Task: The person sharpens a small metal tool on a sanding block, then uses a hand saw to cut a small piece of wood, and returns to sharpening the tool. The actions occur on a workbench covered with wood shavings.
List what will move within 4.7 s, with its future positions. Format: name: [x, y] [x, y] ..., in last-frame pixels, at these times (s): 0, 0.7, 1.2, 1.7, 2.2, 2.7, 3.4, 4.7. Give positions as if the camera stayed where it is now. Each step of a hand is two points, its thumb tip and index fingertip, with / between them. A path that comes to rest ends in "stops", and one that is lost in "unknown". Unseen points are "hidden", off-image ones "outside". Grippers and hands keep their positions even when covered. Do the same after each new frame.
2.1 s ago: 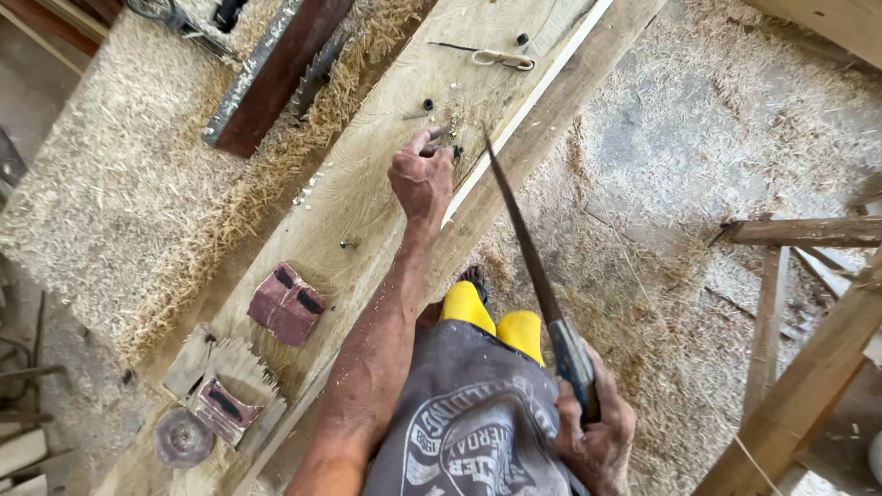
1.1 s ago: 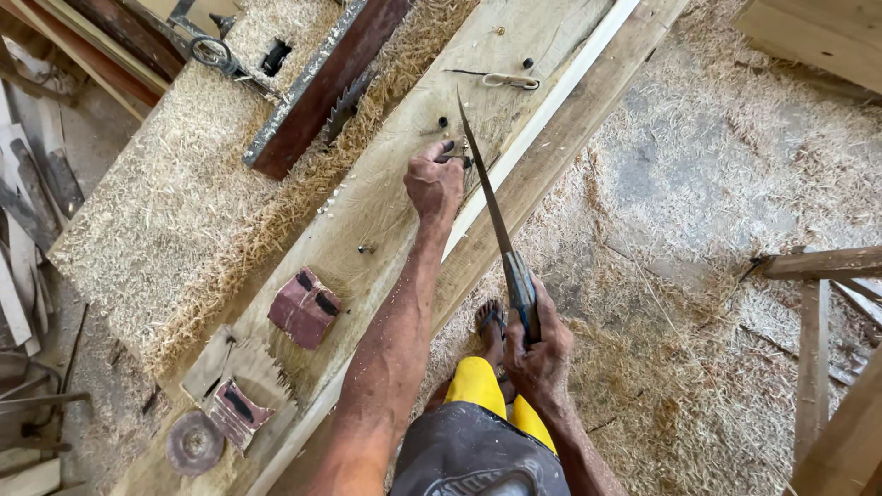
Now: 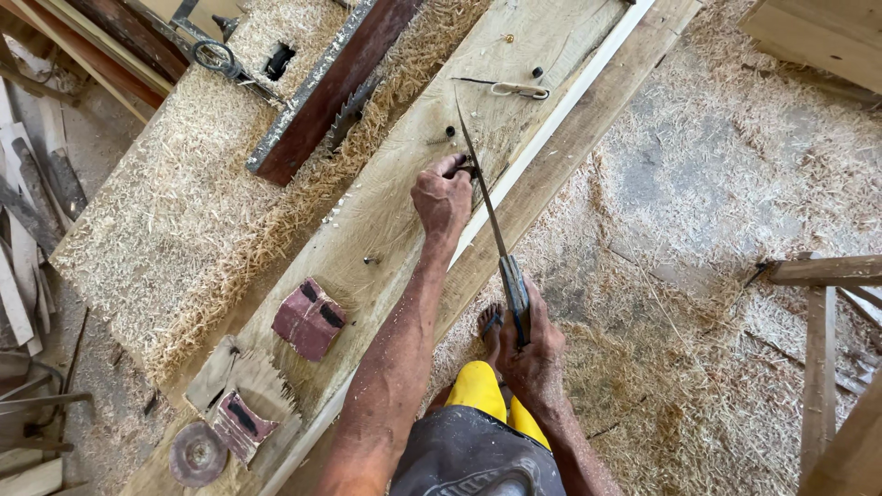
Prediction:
hand saw with blue handle: [499, 242] [499, 242] [494, 244] [495, 246] [492, 241] [485, 234] [485, 227] [481, 202]
left hand: [458, 175]/[457, 157] [454, 172]/[452, 177] [464, 180]/[462, 175] [462, 181]/[464, 178] [462, 188]/[461, 178] [463, 188]/[463, 179] [461, 190]/[461, 181] [466, 196]/[464, 181]
right hand: [511, 313]/[529, 278] [512, 314]/[529, 276] [514, 321]/[526, 279] [516, 324]/[528, 279] [510, 312]/[521, 273] [502, 297]/[514, 259] [495, 286]/[508, 250] [496, 276]/[509, 242]

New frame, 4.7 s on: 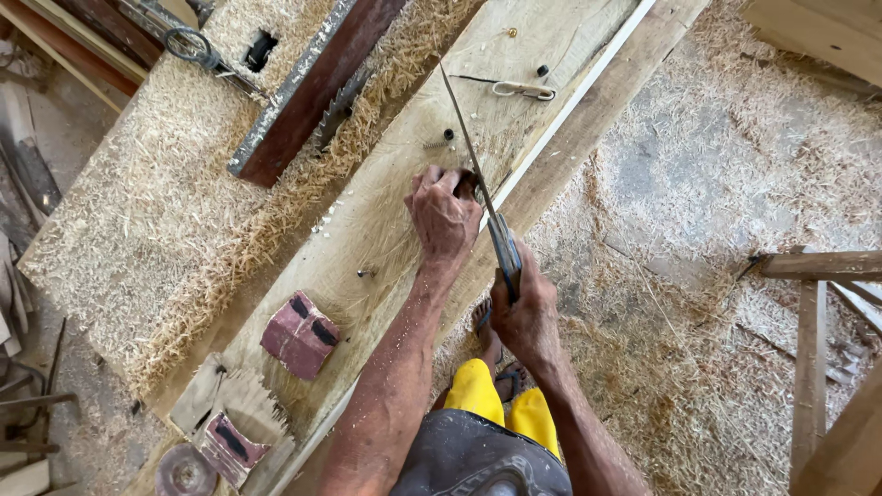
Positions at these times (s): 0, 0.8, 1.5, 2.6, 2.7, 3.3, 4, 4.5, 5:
hand saw with blue handle: [487, 201] [484, 207] [494, 200] [528, 203] [532, 203] [543, 221] [536, 227] [544, 223] [542, 221]
left hand: [466, 191]/[465, 175] [467, 187]/[461, 182] [471, 192]/[472, 182] [465, 185]/[465, 193] [467, 183]/[465, 188] stops
right hand: [502, 280]/[516, 244] [503, 281]/[518, 244] [511, 279]/[524, 242] [541, 281]/[557, 253] [549, 287]/[564, 260] [563, 306]/[580, 279] [562, 309]/[572, 273] [573, 307]/[580, 273] [571, 305]/[578, 274]

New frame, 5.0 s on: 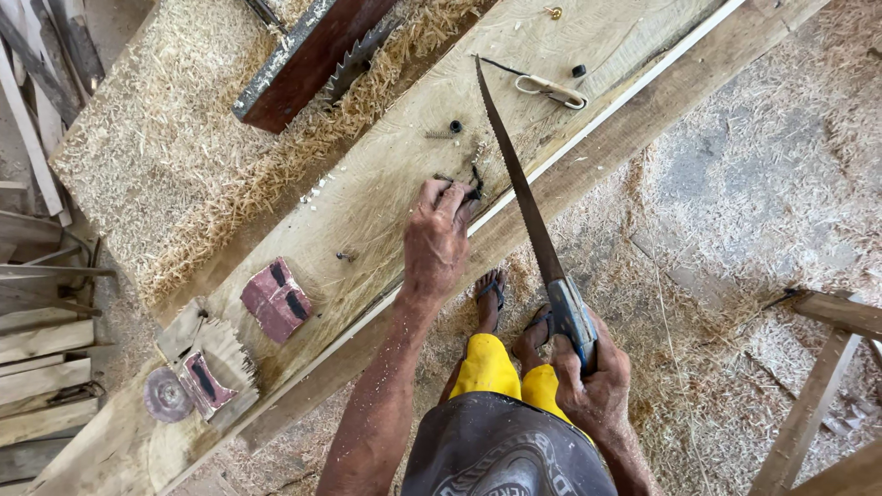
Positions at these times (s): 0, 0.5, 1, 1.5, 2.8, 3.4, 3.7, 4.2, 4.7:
hand saw with blue handle: [544, 254] [527, 248] [534, 249] [514, 196] [488, 106] stops
small black cylindrical piece: [474, 194] [466, 199] [445, 199] [415, 232] [328, 492] outside outside [314, 434] [407, 309]
left hand: [472, 205]/[467, 186] [471, 209]/[466, 191] [447, 203]/[449, 194] [411, 242]/[412, 225] outside/[313, 485] outside outside [276, 478]/[272, 467] [323, 350]/[325, 341]
right hand: [561, 341]/[575, 306] [554, 335]/[565, 300] [561, 333]/[573, 297] [561, 261]/[571, 209] [387, 417]/[374, 410] outside outside [321, 447]/[312, 433] [410, 317]/[405, 306]

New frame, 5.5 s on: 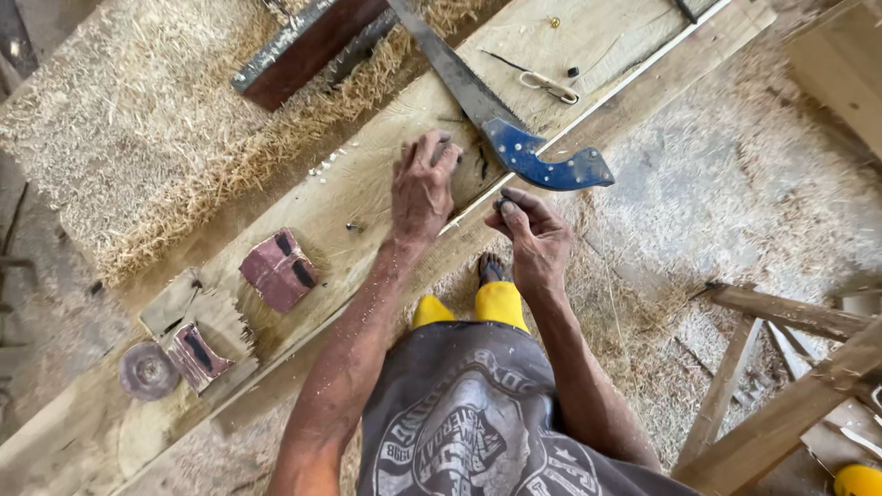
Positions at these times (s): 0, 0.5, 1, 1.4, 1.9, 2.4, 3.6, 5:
small black cylindrical piece: [503, 201] [489, 191] [484, 203] [486, 208] [482, 210] [478, 208] [387, 263] [278, 307]
small dark metal pin: [444, 139] [463, 188] [473, 199] [477, 203] [474, 205] [469, 203] hidden [242, 338]
left hand: [444, 163]/[455, 148] [463, 197]/[468, 193] [473, 207]/[481, 208] [475, 211]/[482, 216] [473, 212]/[481, 213] [466, 212]/[474, 210] [341, 317]/[332, 295] [285, 344]/[266, 318]
right hand: [510, 206]/[508, 192] [494, 197]/[492, 180] [492, 207]/[490, 191] [494, 209]/[491, 194] [491, 210]/[487, 195] [487, 213]/[485, 195] [398, 262]/[390, 258] [276, 306]/[273, 304]

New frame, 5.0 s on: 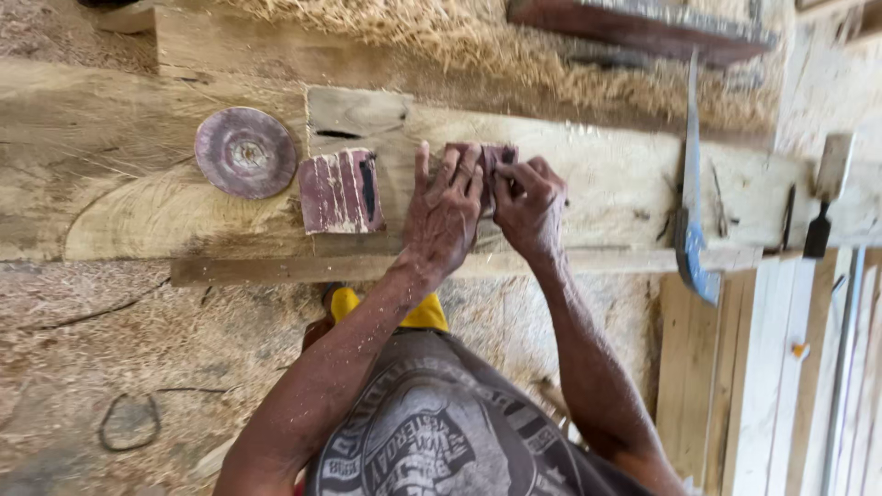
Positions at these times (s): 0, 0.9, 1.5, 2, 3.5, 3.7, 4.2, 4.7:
small black cylindrical piece: [502, 171] hidden hidden [510, 197] hidden hidden [533, 216] [494, 196]
left hand: [469, 200]/[477, 165] [467, 196]/[483, 163] [462, 200]/[482, 159] [458, 199]/[483, 167] [453, 190]/[495, 185] [456, 197]/[494, 178] [465, 200]/[488, 181] [455, 196]/[489, 179]
right hand: [499, 167]/[499, 164] [502, 174]/[502, 173] [510, 182]/[509, 175] [505, 183]/[506, 179] [495, 205]/[495, 195] [503, 215]/[504, 211] [544, 223]/[537, 209] [497, 202]/[498, 193]

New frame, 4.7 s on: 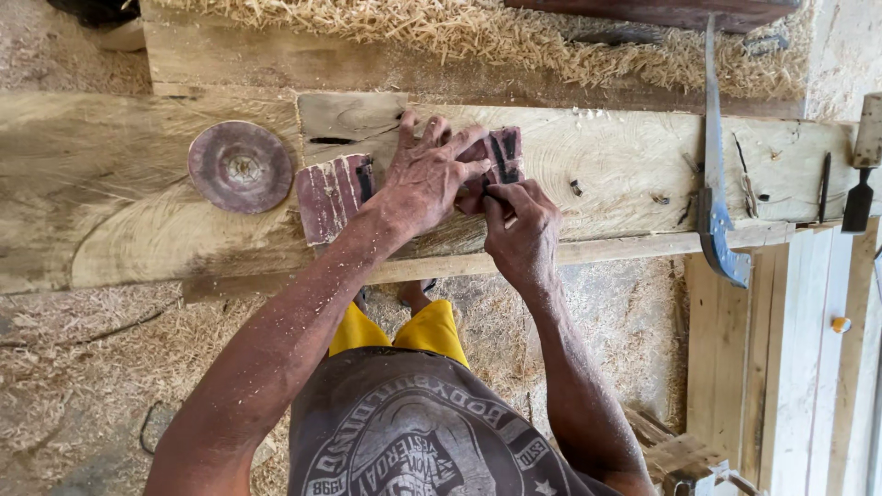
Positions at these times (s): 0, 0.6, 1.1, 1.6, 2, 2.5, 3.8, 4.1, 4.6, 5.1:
small black cylindrical piece: [489, 193] [485, 200] hidden hidden hidden hidden hidden hidden [522, 234] [499, 198]
left hand: [449, 192]/[483, 173] [447, 200]/[488, 171] [451, 205]/[482, 162] [452, 201]/[484, 161] [451, 196]/[481, 157] [447, 203]/[480, 153] [440, 198]/[469, 126] [446, 199]/[468, 121] [455, 201]/[470, 128] [437, 199]/[467, 130]
right hand: [493, 199]/[493, 190] [487, 202]/[492, 203] [488, 195]/[497, 197] [486, 184]/[494, 188] [486, 186]/[494, 184] [486, 178]/[494, 177] [478, 187]/[487, 188] [486, 214]/[489, 218] [541, 240]/[532, 242] [495, 203]/[502, 202]

